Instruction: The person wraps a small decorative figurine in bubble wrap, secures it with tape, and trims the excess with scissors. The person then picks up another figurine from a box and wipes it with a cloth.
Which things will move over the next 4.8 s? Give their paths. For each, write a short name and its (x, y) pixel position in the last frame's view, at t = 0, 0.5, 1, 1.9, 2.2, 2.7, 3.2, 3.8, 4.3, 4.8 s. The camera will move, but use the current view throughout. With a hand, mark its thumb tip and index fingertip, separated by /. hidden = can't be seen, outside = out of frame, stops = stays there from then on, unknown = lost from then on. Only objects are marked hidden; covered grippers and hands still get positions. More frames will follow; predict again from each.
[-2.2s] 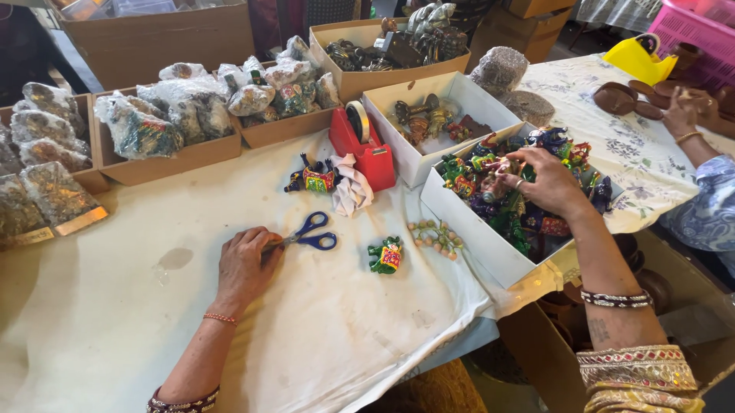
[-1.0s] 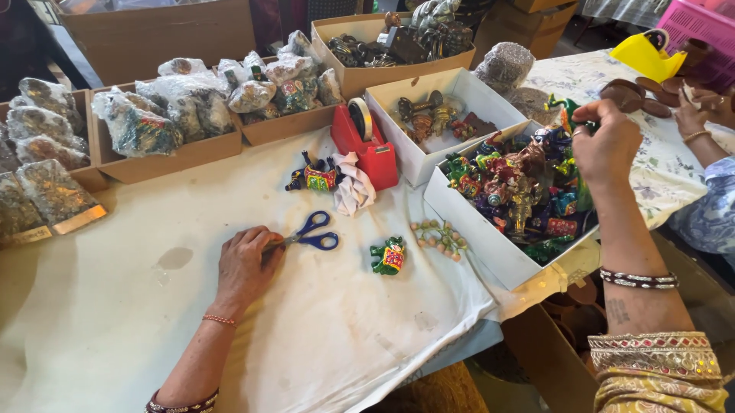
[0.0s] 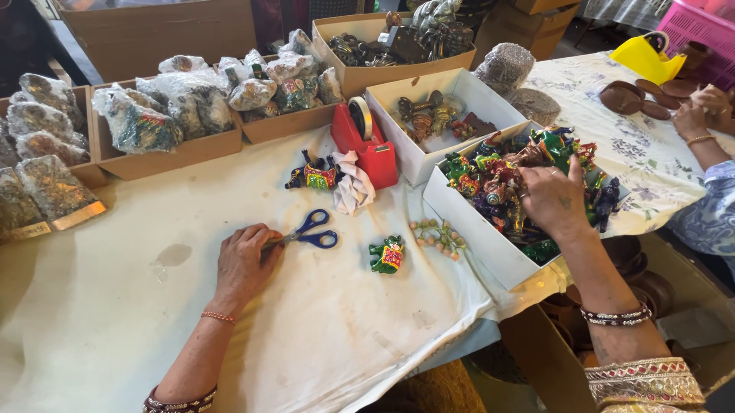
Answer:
silver metal figurine: (516, 209) (516, 209) (529, 198) (333, 224) (293, 235) (288, 236) (276, 249) (292, 237) (295, 258) (300, 254)
blue-handled scissors: (302, 233) (304, 234) (296, 237) (254, 239) stops
left hand: (280, 249)/(277, 239) (280, 249)/(277, 239) (278, 248)/(275, 239) (275, 236)/(278, 234) (289, 251)/(279, 231) (281, 258)/(278, 235) (265, 233)/(271, 230) (294, 258)/(289, 232) (317, 271)/(299, 241) (311, 266)/(293, 247)
right hand: (527, 182)/(521, 169) (524, 197)/(527, 168) (520, 194)/(538, 185) (333, 216)/(339, 193) (283, 233)/(288, 211) (291, 244)/(290, 217) (276, 276)/(269, 271) (292, 241)/(293, 226) (295, 245)/(292, 235) (303, 241)/(299, 236)

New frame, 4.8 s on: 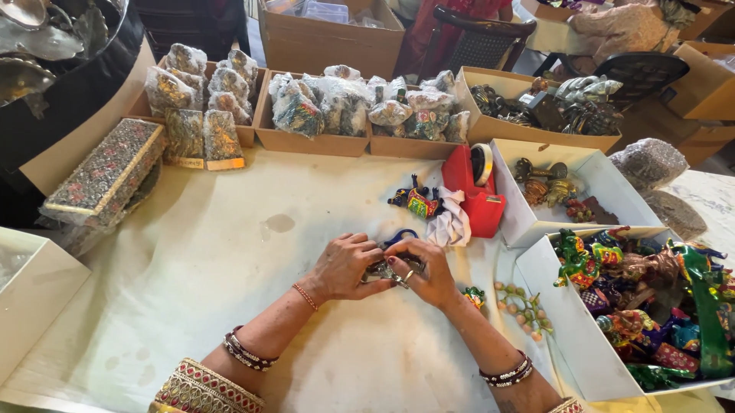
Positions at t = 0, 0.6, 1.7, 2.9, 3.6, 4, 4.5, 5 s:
silver metal figurine: (385, 271) (369, 264) (392, 281) (395, 280) (375, 262) (379, 262) stops
pale pink cloth: (449, 219) (449, 219) (448, 213) (414, 237) (385, 253) (374, 266) (398, 241) (396, 243)
left hand: (392, 285)/(380, 262) (383, 258)/(387, 245) (379, 250)/(378, 245) (384, 293)/(393, 262) (379, 272)/(366, 249) (378, 274)/(370, 249) (381, 272)/(374, 251) (383, 267)/(373, 235)
right hand: (393, 260)/(391, 254) (373, 290)/(365, 280) (433, 238)/(437, 217) (435, 245)/(417, 213) (407, 263)/(390, 238) (394, 274)/(376, 247) (412, 253)/(399, 228) (410, 247)/(406, 233)

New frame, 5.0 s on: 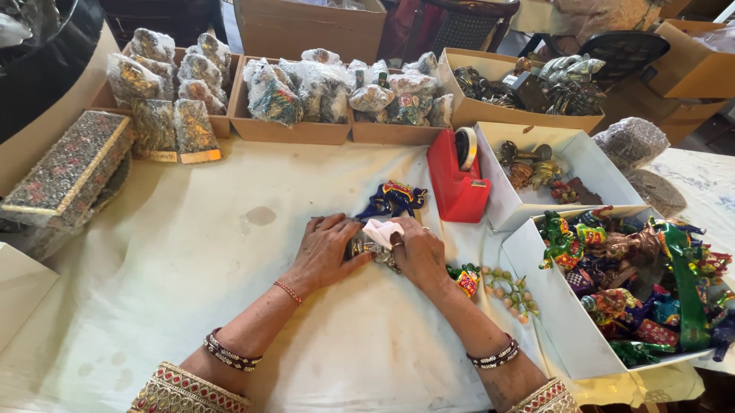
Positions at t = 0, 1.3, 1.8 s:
pale pink cloth: (381, 233) (372, 245) (384, 230)
left hand: (369, 258)/(358, 226) (358, 247)/(358, 229) (370, 266)/(361, 241)
right hand: (397, 237)/(392, 223) (377, 265)/(362, 226) (400, 246)/(387, 217)

